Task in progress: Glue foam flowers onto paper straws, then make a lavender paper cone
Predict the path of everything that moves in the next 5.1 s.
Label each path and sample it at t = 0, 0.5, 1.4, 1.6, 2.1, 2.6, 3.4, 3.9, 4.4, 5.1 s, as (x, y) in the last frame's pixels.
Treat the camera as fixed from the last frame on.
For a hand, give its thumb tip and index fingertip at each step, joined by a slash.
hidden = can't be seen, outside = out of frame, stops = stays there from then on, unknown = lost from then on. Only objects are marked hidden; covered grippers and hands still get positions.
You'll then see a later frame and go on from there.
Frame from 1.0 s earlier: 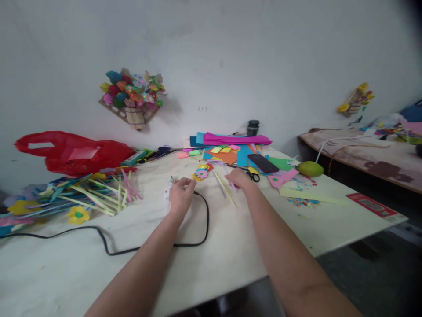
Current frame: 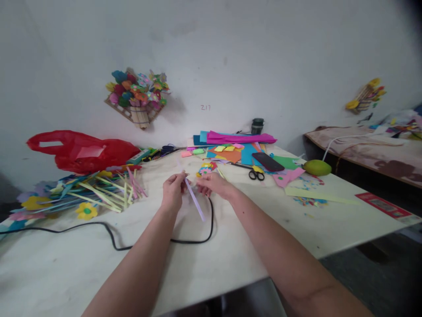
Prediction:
lavender paper straw: (193, 196) (190, 204) (193, 211) (194, 214) (190, 219) (190, 220) (194, 224) (204, 192) (191, 217) (167, 207)
left hand: (187, 172)/(188, 176) (193, 179)/(195, 179) (203, 188)/(202, 193) (204, 188)/(202, 193) (204, 187)/(202, 192) (204, 187)/(202, 192) (204, 187)/(202, 191) (203, 185)/(204, 188) (193, 180)/(193, 184) (165, 173)/(166, 175)
right hand: (196, 183)/(199, 190) (221, 179)/(221, 176) (202, 174)/(203, 180) (200, 177)/(202, 182) (199, 180)/(202, 182) (200, 178)/(202, 182) (200, 181)/(201, 184) (198, 176)/(198, 178) (200, 174)/(197, 177) (187, 193)/(183, 185)

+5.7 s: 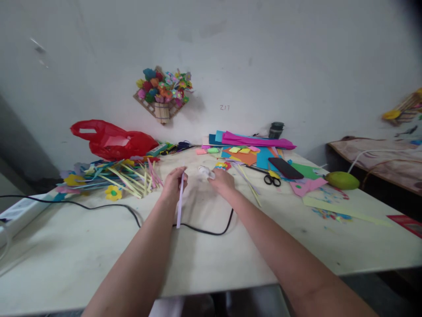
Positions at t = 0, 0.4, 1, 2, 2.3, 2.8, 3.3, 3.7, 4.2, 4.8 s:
lavender paper straw: (181, 200) (187, 200) (189, 200) (189, 202) (189, 202) (189, 202) (189, 202) (189, 202) (179, 200) (180, 199)
white hot glue gun: (206, 173) (231, 168) (230, 168) (228, 170) (228, 170) (228, 170) (227, 170) (227, 169) (215, 173) (197, 176)
left hand: (186, 168)/(186, 169) (200, 175)/(198, 178) (203, 178)/(199, 183) (203, 180)/(199, 184) (203, 180)/(199, 184) (204, 180)/(199, 184) (203, 180)/(199, 184) (202, 179)/(198, 183) (190, 170)/(189, 173) (191, 168)/(190, 170)
right hand: (210, 179)/(211, 176) (220, 171)/(222, 174) (222, 172)/(223, 180) (221, 175)/(226, 184) (220, 176)/(227, 183) (220, 176)/(226, 184) (220, 175)/(226, 183) (220, 176)/(226, 183) (214, 181)/(213, 175) (200, 181)/(199, 176)

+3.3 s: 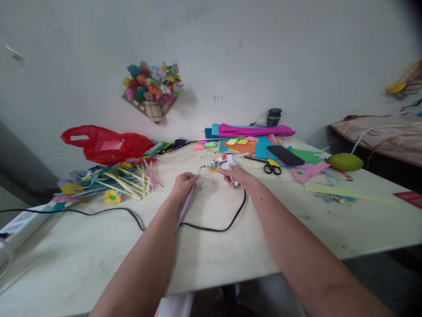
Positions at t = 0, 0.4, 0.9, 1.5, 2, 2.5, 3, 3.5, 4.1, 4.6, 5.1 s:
lavender paper straw: (188, 199) (188, 200) (177, 198) (178, 197) (180, 199) (188, 201) (193, 202) (194, 205) stops
white hot glue gun: (222, 163) (222, 162) (211, 167) (193, 173) (187, 175) stops
pink foam flower: hidden hidden hidden hidden hidden hidden hidden (225, 158) (222, 158) (218, 160) (215, 166)
left hand: (201, 176)/(197, 181) (199, 175)/(196, 179) (185, 167)/(185, 170) (186, 165)/(186, 167) (190, 166)/(190, 169) (202, 170)/(198, 174) (207, 174)/(206, 175) (208, 176)/(204, 176) (208, 178)/(207, 176) (210, 178)/(211, 175) (210, 180)/(212, 176)
right hand: (218, 169)/(225, 176) (217, 170)/(225, 176) (212, 176)/(211, 170) (199, 177)/(197, 173) (213, 165)/(211, 163) (227, 168)/(224, 160) (223, 166)/(218, 165) (222, 165)/(218, 164) (225, 160)/(224, 159) (220, 161)/(221, 162) (216, 166)/(217, 170)

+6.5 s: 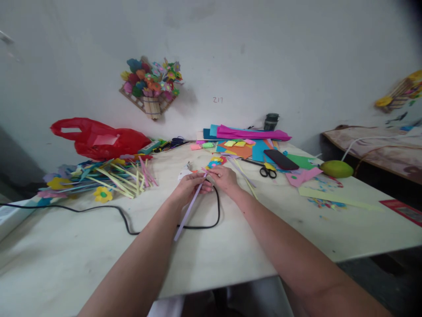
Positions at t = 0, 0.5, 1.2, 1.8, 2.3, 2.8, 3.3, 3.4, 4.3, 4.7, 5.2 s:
right hand: (210, 173)/(206, 171) (210, 174)/(205, 173) (213, 176)/(204, 169) (210, 172)/(205, 173) (210, 173)/(209, 178) (209, 173)/(207, 176) (211, 173)/(207, 165) (213, 174)/(208, 162) (212, 173)/(207, 163) (211, 173)/(206, 167) (210, 170)/(212, 175)

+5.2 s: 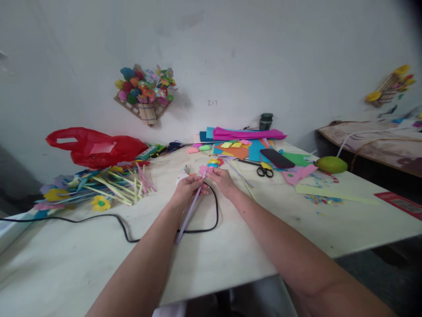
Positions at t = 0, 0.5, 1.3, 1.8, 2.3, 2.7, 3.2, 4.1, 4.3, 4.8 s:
lavender paper straw: (191, 209) (192, 210) (194, 211) (192, 210) (196, 205) (194, 193) (182, 179) (169, 157) (147, 164) (133, 175)
pink foam flower: (205, 171) (205, 171) (206, 171) (206, 171) (210, 166) (194, 155) (164, 155) (151, 133) (130, 146) (120, 156)
left hand: (206, 181)/(204, 181) (206, 181)/(205, 181) (207, 181)/(205, 182) (205, 181)/(204, 182) (207, 184)/(206, 188) (196, 173)/(196, 177) (175, 165)/(176, 168) (180, 167)/(180, 169) (157, 170)/(157, 172) (140, 177)/(140, 178)
right hand: (207, 173)/(209, 178) (206, 174)/(206, 177) (207, 175)/(206, 177) (209, 172)/(204, 172) (215, 167)/(210, 161) (210, 169)/(209, 172) (192, 197)/(195, 199) (195, 182)/(197, 189) (198, 183)/(200, 190) (199, 183)/(201, 191)

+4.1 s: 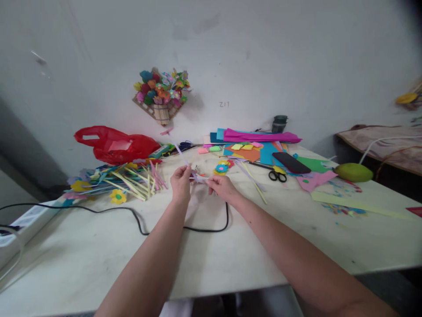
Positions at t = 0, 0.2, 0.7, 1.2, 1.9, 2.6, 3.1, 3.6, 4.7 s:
lavender paper straw: (183, 156) (161, 162) (147, 172) (148, 174) stops
lavender paper straw: (251, 176) (251, 176) (251, 176) (251, 176) (251, 176) (251, 176) (251, 176) (252, 171) (208, 185)
pink foam flower: (167, 132) (147, 144) (137, 153) (140, 155) (144, 158) stops
left hand: (192, 166)/(191, 169) (170, 168)/(170, 170) (153, 174)/(154, 175) unknown
right hand: (206, 181)/(207, 189) (209, 183)/(210, 190) (210, 183)/(211, 191) (209, 184)/(210, 192) (217, 177)/(215, 178) (248, 173)/(245, 172) unknown

